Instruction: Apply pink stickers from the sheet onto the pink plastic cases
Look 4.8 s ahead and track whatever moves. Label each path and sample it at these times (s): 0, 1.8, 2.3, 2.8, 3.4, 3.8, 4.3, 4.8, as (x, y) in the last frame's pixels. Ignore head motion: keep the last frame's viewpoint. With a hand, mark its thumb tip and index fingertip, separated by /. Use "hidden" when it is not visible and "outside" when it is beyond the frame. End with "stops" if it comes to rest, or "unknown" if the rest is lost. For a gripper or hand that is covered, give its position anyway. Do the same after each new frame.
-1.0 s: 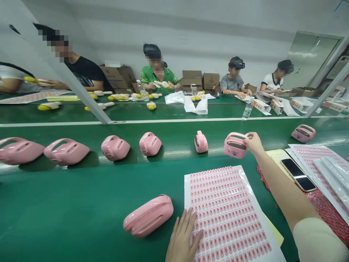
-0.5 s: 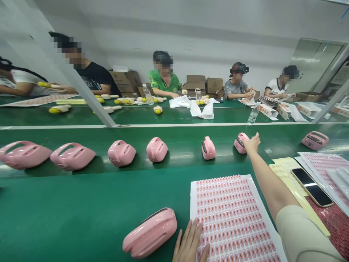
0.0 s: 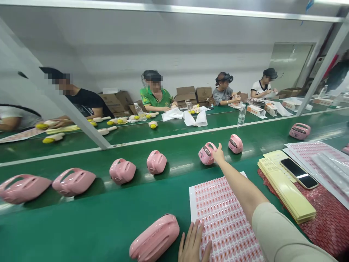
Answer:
pink plastic case with handle: (207, 154) (212, 227) (227, 217) (226, 218) (226, 218) (225, 217) (212, 225) (204, 239)
left hand: (203, 243)/(203, 224) (204, 216)/(209, 204) (217, 202)/(215, 200) (217, 205)/(215, 205) (218, 205)/(213, 205) (219, 206)/(212, 205) (196, 220)/(201, 208) (187, 252)/(189, 228)
right hand: (210, 152)/(217, 143) (274, 159)/(272, 162) (231, 209)/(235, 214) (230, 209)/(233, 215) (234, 207)/(236, 214) (234, 211)/(232, 213) (274, 160)/(273, 162) (252, 202)/(249, 195)

